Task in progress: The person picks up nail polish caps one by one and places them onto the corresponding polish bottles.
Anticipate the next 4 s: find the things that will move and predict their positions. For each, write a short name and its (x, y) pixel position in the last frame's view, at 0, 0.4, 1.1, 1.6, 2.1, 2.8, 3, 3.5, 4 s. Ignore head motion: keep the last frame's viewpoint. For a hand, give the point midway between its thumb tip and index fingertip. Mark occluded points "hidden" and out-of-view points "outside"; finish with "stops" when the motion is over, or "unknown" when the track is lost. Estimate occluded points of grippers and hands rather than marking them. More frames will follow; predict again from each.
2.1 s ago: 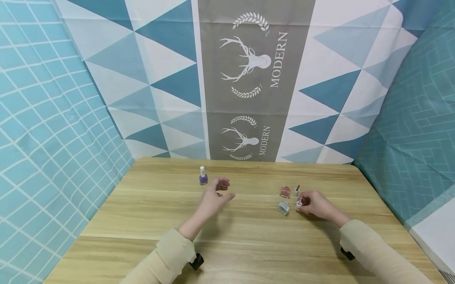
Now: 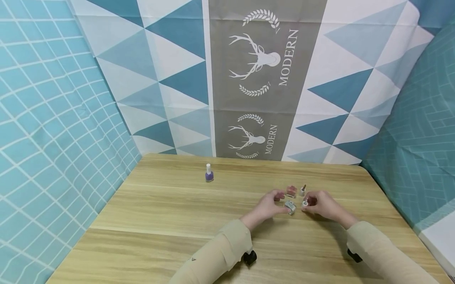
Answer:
clear glass nail polish bottle: (290, 207) (290, 208) (291, 207) (290, 206) (284, 204) (275, 197) (272, 194) (261, 187) (255, 188)
white cap with pale brush: (305, 204) (305, 204) (305, 204) (307, 203) (311, 201) (315, 190) (316, 185) (316, 177) (311, 170)
left hand: (286, 203) (288, 206) (288, 209) (286, 208) (280, 206) (271, 198) (268, 195) (257, 188) (251, 189)
right hand: (302, 209) (301, 209) (301, 208) (303, 208) (307, 205) (311, 195) (312, 190) (313, 181) (306, 176)

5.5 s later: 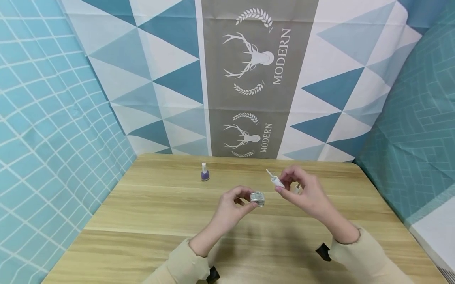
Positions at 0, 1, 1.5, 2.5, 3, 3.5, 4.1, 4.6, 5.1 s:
white cap with pale brush: (277, 181) (277, 188) (277, 190) (272, 194) (269, 195) (267, 194) (266, 194) stops
right hand: (276, 186) (274, 191) (274, 194) (268, 196) (265, 196) (263, 194) (262, 194) (262, 195) (260, 188)

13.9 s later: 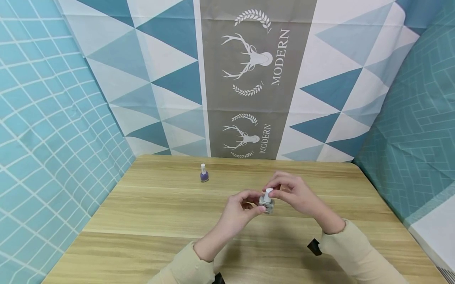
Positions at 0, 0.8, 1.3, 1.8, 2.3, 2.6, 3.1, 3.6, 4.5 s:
clear glass nail polish bottle: (267, 205) (266, 203) (267, 205) (267, 203) (263, 200) (253, 193) (227, 184) (207, 180) (191, 184)
white cap with pale brush: (268, 194) (267, 192) (267, 192) (267, 190) (264, 190) (253, 183) (224, 177) (203, 174) (189, 176)
left hand: (262, 203) (261, 201) (262, 202) (262, 200) (259, 199) (249, 193) (221, 185) (201, 183) (184, 184)
right hand: (263, 195) (262, 191) (262, 194) (262, 192) (259, 192) (268, 182) (294, 168) (307, 168) (298, 186)

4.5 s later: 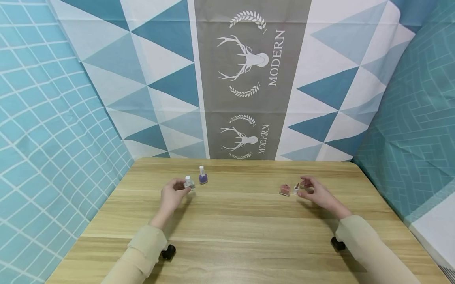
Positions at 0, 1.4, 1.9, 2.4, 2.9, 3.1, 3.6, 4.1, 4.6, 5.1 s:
left hand: (183, 186) (180, 187) (181, 182) (204, 181) (234, 181) (245, 181) (265, 180) (276, 178) (279, 185) (281, 187)

